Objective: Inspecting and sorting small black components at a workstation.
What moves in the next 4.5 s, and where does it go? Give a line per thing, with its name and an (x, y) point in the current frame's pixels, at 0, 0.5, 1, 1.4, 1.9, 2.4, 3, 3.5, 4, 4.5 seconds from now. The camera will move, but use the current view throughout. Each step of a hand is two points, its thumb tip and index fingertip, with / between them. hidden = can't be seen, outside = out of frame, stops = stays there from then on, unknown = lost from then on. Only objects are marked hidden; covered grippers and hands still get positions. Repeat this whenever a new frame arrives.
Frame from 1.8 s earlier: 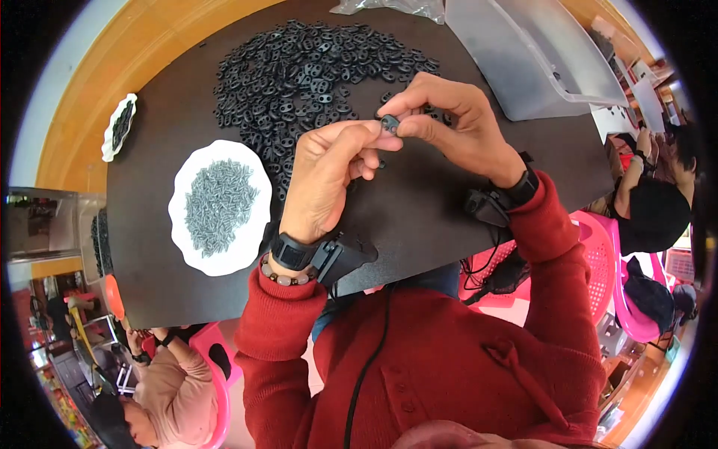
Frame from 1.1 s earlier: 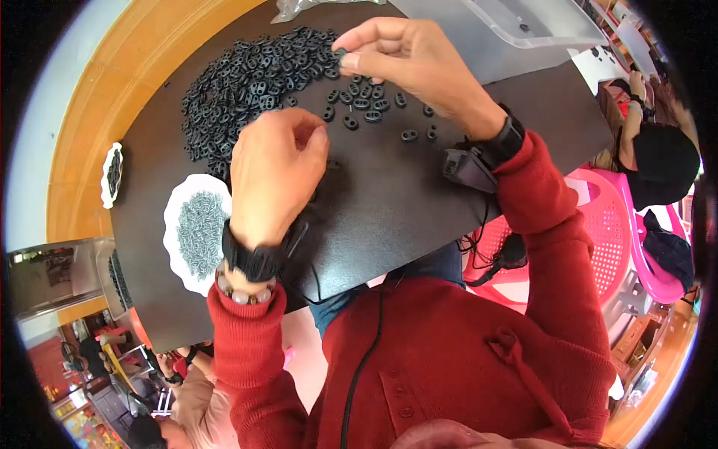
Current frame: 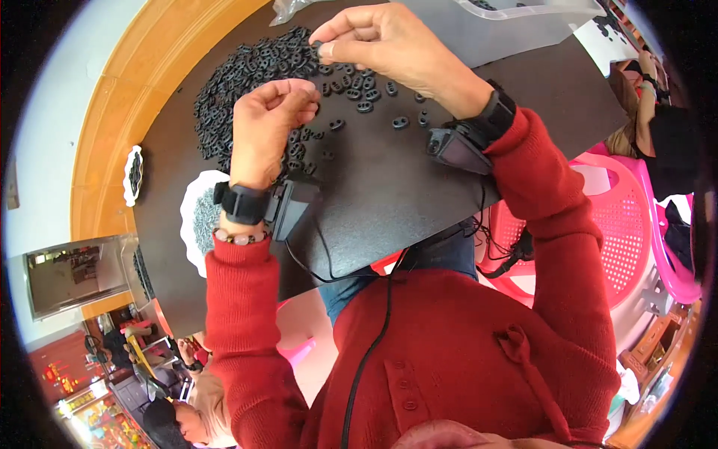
black cord-lock plunger: (316, 46) (289, 85) (281, 92) (284, 95) (288, 95) (296, 97) (292, 95) (294, 98) (295, 102) (288, 94)
left hand: (300, 99)/(306, 102) (254, 131)/(261, 118) (268, 119)/(259, 103) (273, 118)/(263, 103) (281, 119)/(269, 105) (289, 118)/(276, 104) (284, 121)/(282, 109) (286, 122)/(282, 111) (291, 121)/(281, 109) (253, 122)/(267, 112)
right hand: (273, 61)/(268, 57) (295, 99)/(295, 96) (289, 101)/(291, 99) (293, 103)/(295, 100) (296, 105)/(299, 103) (304, 103)/(307, 101) (301, 104)/(303, 106) (303, 105)/(307, 104) (302, 113)/(305, 111) (296, 102)/(298, 102)

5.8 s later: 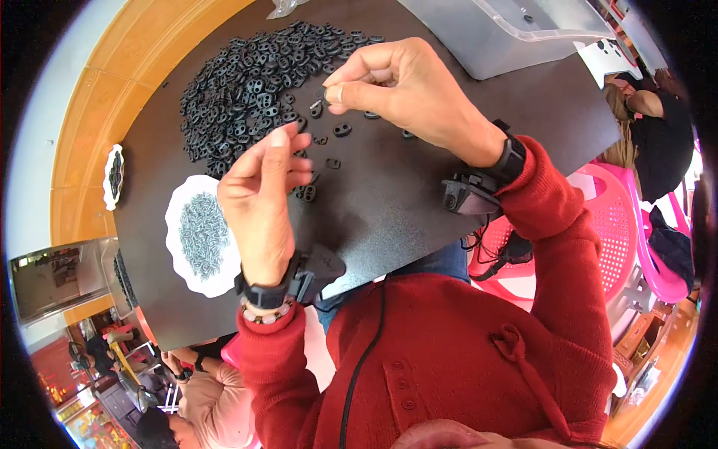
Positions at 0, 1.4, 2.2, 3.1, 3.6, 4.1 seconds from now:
black cord-lock plunger: (326, 95) (317, 124) (318, 118) (321, 107) stops
small metal spring: (315, 106) (309, 134) (310, 129) (312, 118) stops
black oval cord-lock housing: hidden hidden hidden (303, 151) (303, 125) (305, 126)
left hand: (273, 151)/(287, 143) (267, 239)/(257, 227) (303, 225)/(295, 215) (291, 172)/(297, 148) (288, 148)/(292, 126) (292, 148)/(294, 129)
right hand: (333, 108)/(331, 107) (280, 134)/(277, 131) (329, 131)/(323, 120) (330, 120)/(321, 115) (329, 116)/(328, 111) (330, 118)/(330, 111)

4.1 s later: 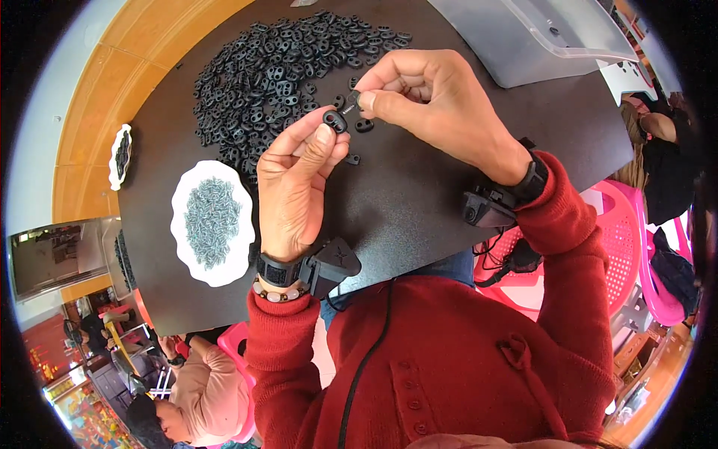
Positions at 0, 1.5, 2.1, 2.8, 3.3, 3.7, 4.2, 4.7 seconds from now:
black cord-lock plunger: (356, 101) (328, 150) stops
black oval cord-lock housing: (334, 121) (321, 145) (315, 150) (314, 152) (310, 148) (312, 150) stops
left hand: (319, 143)/(322, 123) (296, 165)/(314, 151) (299, 168)/(310, 153) (308, 177)/(309, 155) (306, 176)/(308, 154) (299, 179)/(307, 156) (303, 180)/(305, 158) (307, 181)/(307, 159)
right hand: (364, 115)/(363, 108) (334, 172)/(304, 150) (325, 181)/(299, 152) (328, 180)/(297, 156) (326, 187)/(293, 154) (324, 183)/(296, 151) stops

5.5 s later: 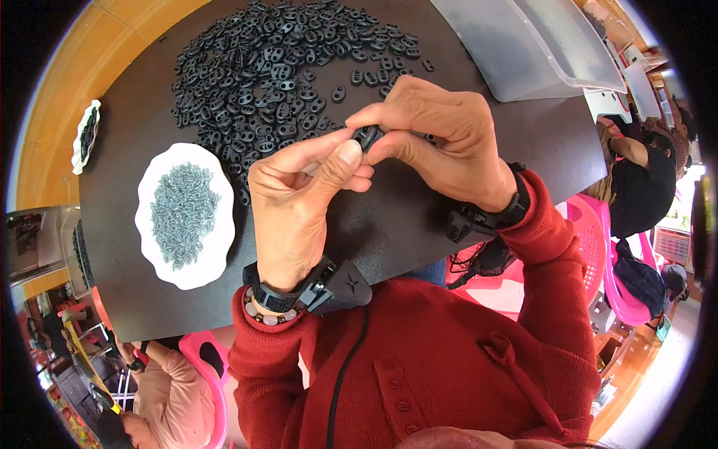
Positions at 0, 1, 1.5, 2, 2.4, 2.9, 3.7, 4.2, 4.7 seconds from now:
black cord-lock plunger: (374, 138) (370, 115) (396, 116) hidden hidden hidden hidden hidden hidden
black oval cord-lock housing: (365, 137) (362, 110) (387, 113) hidden hidden hidden hidden hidden hidden
black cord-lock plunger: (427, 65) (427, 65) (427, 65) (427, 65) (427, 65) (427, 65) (364, 75) (359, 88) (353, 106)
left hand: (348, 162)/(348, 142) (346, 144)/(339, 113) (366, 144)/(358, 113) (312, 118)/(324, 98) (315, 115)/(326, 99) (313, 120)/(325, 104) (317, 133)/(337, 123) (346, 130)/(378, 133) (376, 112)/(385, 123)
right hand: (369, 165)/(356, 134) (377, 163)/(355, 85) (390, 156)/(379, 106) outside outside (459, 60)/(445, 52) (401, 82)/(386, 75) (415, 128)/(402, 125) (453, 128)/(438, 91)

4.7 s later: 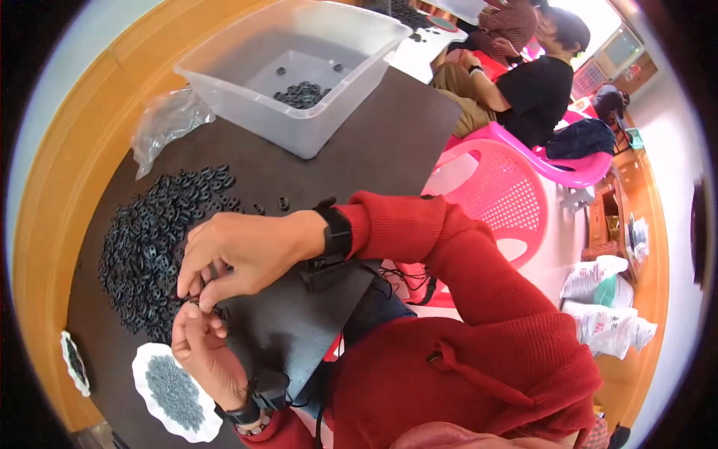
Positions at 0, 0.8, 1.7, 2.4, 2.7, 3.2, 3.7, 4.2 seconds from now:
black cord-lock plunger: (192, 300) hidden hidden hidden hidden hidden (181, 251) (166, 286)
left hand: (187, 319)/(198, 317) (196, 321)/(205, 314) (166, 430)/(166, 428) (201, 360)/(195, 356) (179, 364)/(174, 357) (163, 347)/(159, 335) (158, 292)/(166, 276) (164, 306)/(171, 291)
right hand: (208, 313)/(188, 301) (217, 307)/(215, 299) (179, 336)/(184, 331) (271, 242)/(273, 239) (239, 265)/(241, 263) (225, 252)/(227, 253) (189, 258)/(193, 261) (176, 288)/(182, 290)

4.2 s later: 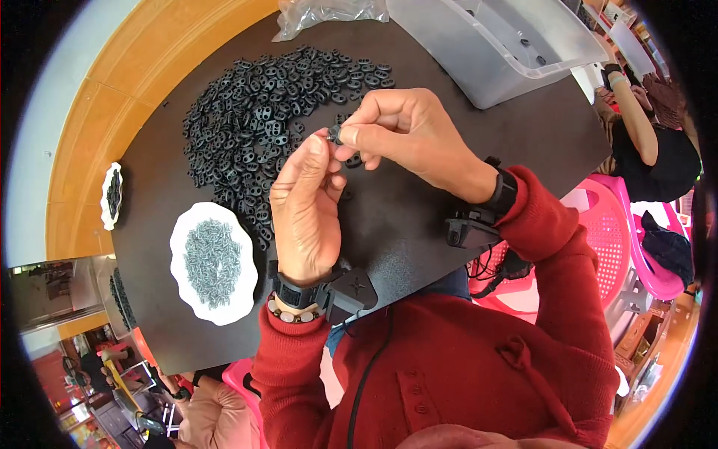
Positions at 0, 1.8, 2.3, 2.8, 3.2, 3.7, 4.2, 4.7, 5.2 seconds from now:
black cord-lock plunger: (334, 134) (340, 137) (345, 134) (344, 136) (348, 129) (375, 91) (399, 82) hidden hidden
small metal spring: (325, 138) (334, 144) (336, 143) (339, 143) (341, 142) (366, 99) (388, 89) hidden hidden
black oval cord-lock housing: hidden hidden hidden hidden hidden hidden hidden (400, 137) (373, 118)
left hand: (307, 157)/(320, 145) (319, 162)/(326, 151) (309, 159)/(329, 152) (330, 162)/(333, 157) (298, 162)/(326, 158) (334, 188)/(336, 180) (359, 185)/(355, 168) (385, 155)/(382, 139) (363, 128)/(361, 113)
right hand: (343, 143)/(344, 150) (348, 149)/(352, 156) (352, 145)/(356, 154) (351, 151)/(357, 159) (355, 141)/(356, 152) (383, 106)/(379, 116) (408, 96)/(399, 105) (455, 86)/(446, 96) (456, 84)/(446, 93)

